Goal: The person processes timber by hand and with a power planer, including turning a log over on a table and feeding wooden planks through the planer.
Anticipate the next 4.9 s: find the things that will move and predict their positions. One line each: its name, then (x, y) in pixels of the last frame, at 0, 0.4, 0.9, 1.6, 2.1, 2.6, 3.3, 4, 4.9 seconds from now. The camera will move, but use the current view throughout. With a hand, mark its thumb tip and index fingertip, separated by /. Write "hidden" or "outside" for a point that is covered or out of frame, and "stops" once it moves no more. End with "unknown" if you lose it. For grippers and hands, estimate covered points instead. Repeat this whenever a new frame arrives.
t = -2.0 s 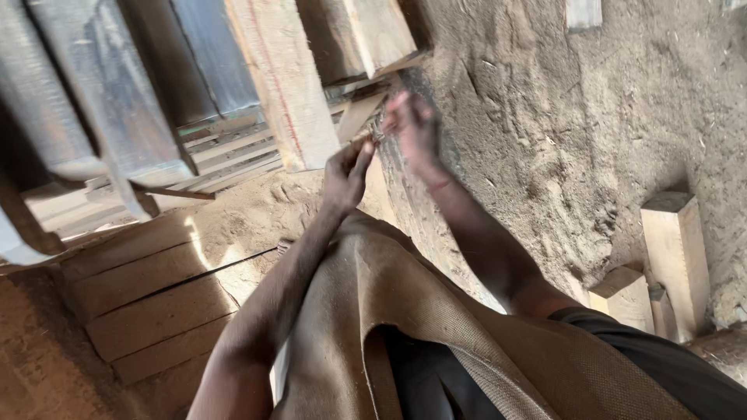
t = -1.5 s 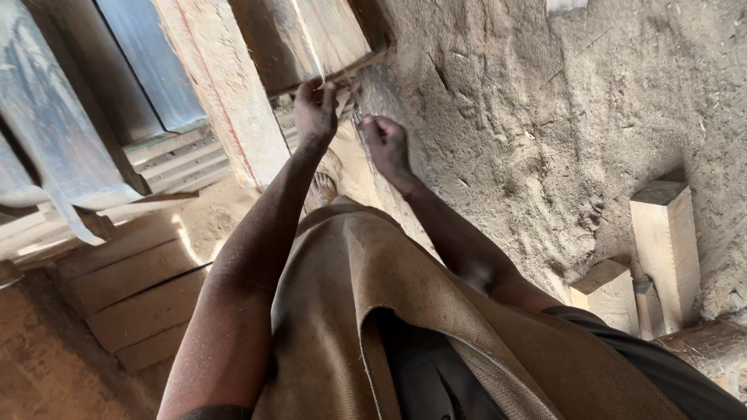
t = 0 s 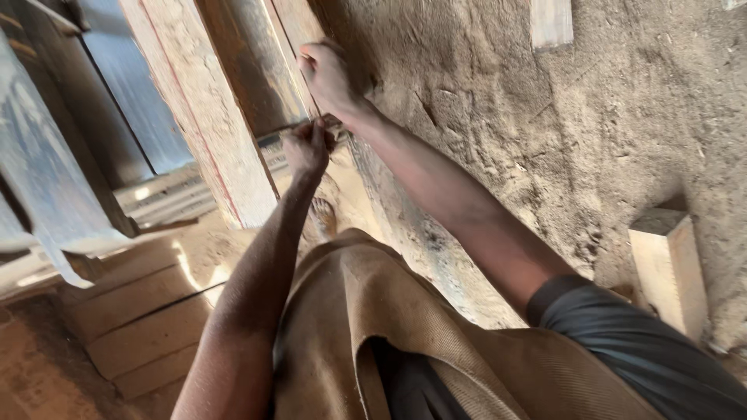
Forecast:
wide pale plank with red line: (201, 111) (201, 111) (201, 111) (261, 118) (290, 212) (298, 296) (290, 295) (281, 296) (280, 275)
red marking string: (299, 70) (306, 74) (297, 54) hidden hidden hidden hidden hidden hidden
left hand: (320, 121)/(327, 128) (318, 110)/(324, 116) (321, 116)/(326, 123) (272, 202)/(245, 204) (301, 255)/(306, 244) (331, 341)/(313, 348) (327, 335)/(320, 334) (325, 331)/(320, 331) (320, 319)/(322, 313)
right hand: (303, 58)/(302, 53) (291, 28)/(295, 35) (288, 39)/(297, 35) (457, 166)/(457, 164) (335, 233)/(321, 237) (366, 334)/(349, 331) (359, 327)/(336, 330) (351, 323)/(342, 334) unknown

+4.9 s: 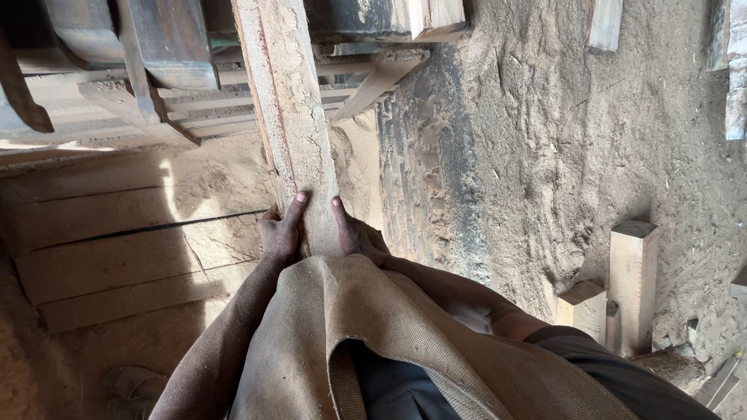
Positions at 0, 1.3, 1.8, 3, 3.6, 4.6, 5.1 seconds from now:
wide pale plank with red line: (287, 123) (288, 84) (288, 73) (290, 46) (292, 47) (276, 4) outside
left hand: (303, 198)/(299, 202) (301, 156)/(293, 168) (294, 142)/(289, 152) (292, 110)/(282, 129) (316, 157)/(301, 173) (288, 79)/(278, 96) (275, 47)/(272, 68)

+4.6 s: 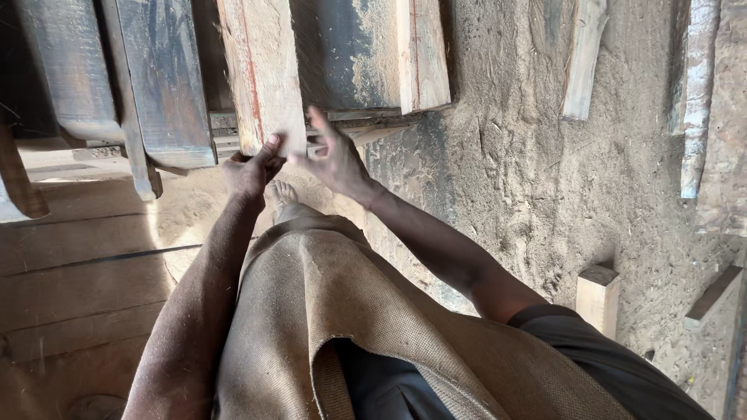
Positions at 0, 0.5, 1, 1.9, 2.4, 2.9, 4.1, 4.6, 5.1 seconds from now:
wide pale plank with red line: (263, 77) (247, 49) outside outside outside outside hidden hidden hidden
plank with dark bark edge: (423, 55) (423, 55) (423, 55) (423, 55) (423, 55) (375, 42) (285, 196) (249, 233) (237, 236)
left hand: (273, 140)/(264, 154) (261, 113)/(259, 129) (239, 76)/(247, 88) (233, 16)/(239, 34) outside outside (268, 247)/(277, 240) (249, 305)/(260, 299) (247, 304)/(258, 299)
right hand: (298, 160)/(317, 110) (280, 128)/(283, 103) (249, 83)/(251, 59) (244, 23)/(247, 5) outside (338, 32)/(371, 12) (297, 261)/(300, 243) (278, 312)/(284, 287) (273, 311)/(280, 284)

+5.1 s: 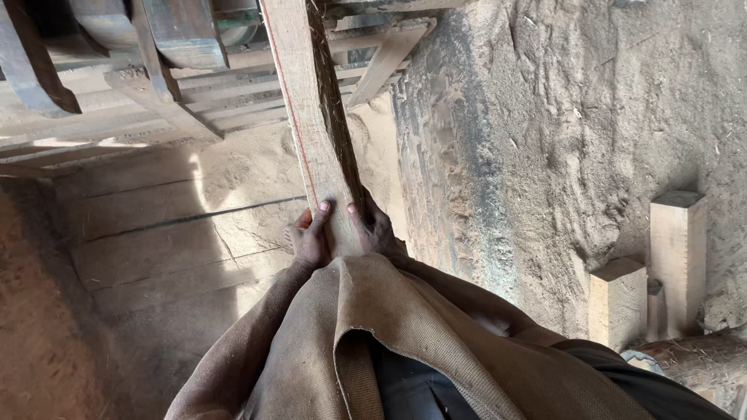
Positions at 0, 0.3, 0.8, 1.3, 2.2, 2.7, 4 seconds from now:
plank with dark bark edge: (313, 126) (315, 123) (315, 120) (315, 109) (317, 88) (321, 84) (338, 26)
left hand: (324, 206)/(332, 204) (324, 201)/(331, 199) (330, 194)/(334, 194) (328, 187)/(333, 185) (329, 174)/(335, 172) (330, 163)/(336, 161) (341, 106)/(348, 109)
right hand: (351, 207)/(354, 185) (350, 204)/(350, 185) (350, 195)/(350, 174) (351, 186)/(352, 164) (354, 174)/(354, 155) (356, 161)/(354, 143) (369, 109)/(371, 94)

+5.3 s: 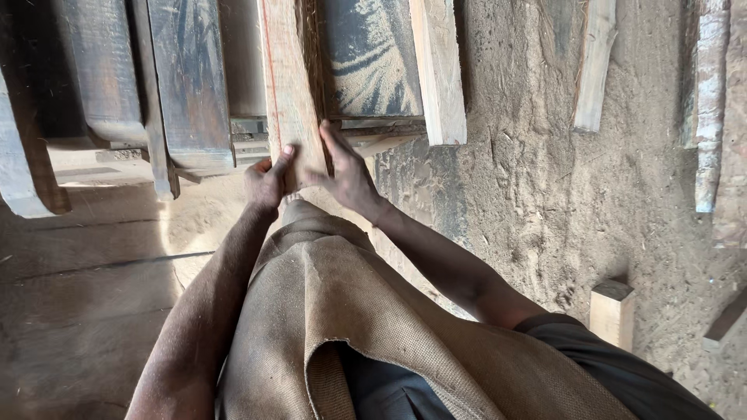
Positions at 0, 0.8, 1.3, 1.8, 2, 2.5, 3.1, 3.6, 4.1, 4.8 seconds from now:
plank with dark bark edge: (292, 93) (268, 64) (250, 28) outside outside outside outside hidden hidden (380, 66)
thin metal guide plate: (149, 103) (149, 103) (149, 103) (149, 103) (149, 103) (149, 103) (149, 103) (149, 103) outside (197, 105)
left hand: (288, 151)/(287, 172) (262, 95)/(267, 112) (260, 90)/(270, 101) (251, 44)/(260, 57) (243, 23)/(252, 38) outside/(253, 9) (229, 168)/(234, 179) (159, 151)/(170, 172) (154, 108)/(130, 112) (209, 243)/(213, 246)
right hand: (304, 175)/(324, 122) (288, 141)/(296, 92) (269, 99)/(279, 54) (261, 55)/(271, 8) (263, 40)/(266, 3) (272, 8)/outside outside outside (196, 73)/(235, 45) (332, 95)/(372, 76)

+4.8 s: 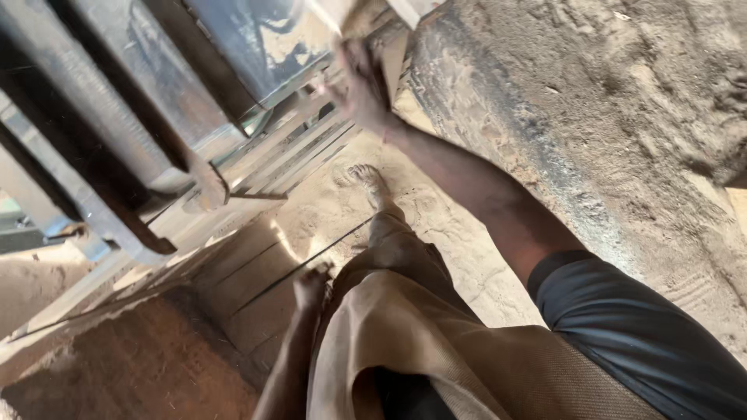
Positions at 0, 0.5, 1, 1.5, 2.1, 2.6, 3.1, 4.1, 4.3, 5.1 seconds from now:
plank with dark bark edge: (341, 16) (301, 31) (361, 157) (338, 215) (334, 185) (284, 163) (256, 153) (254, 119) (261, 106) (208, 45)
left hand: (321, 265)/(325, 265) (333, 244)/(334, 241) (395, 248)/(400, 239) (386, 292)/(394, 280) (386, 255)/(392, 252) (328, 230)/(338, 222) (299, 222)/(310, 214) (324, 228)/(282, 201) (329, 222)/(290, 192) (271, 151)/(244, 121)
right hand: (320, 85)/(340, 35) (345, 153)/(368, 97) (415, 266)/(419, 239) (412, 288)/(408, 261) (407, 252)/(403, 227) (353, 227)/(350, 206) (325, 220)/(322, 196) (315, 169)/(330, 143) (318, 152)/(330, 143) (265, 94)/(260, 58)

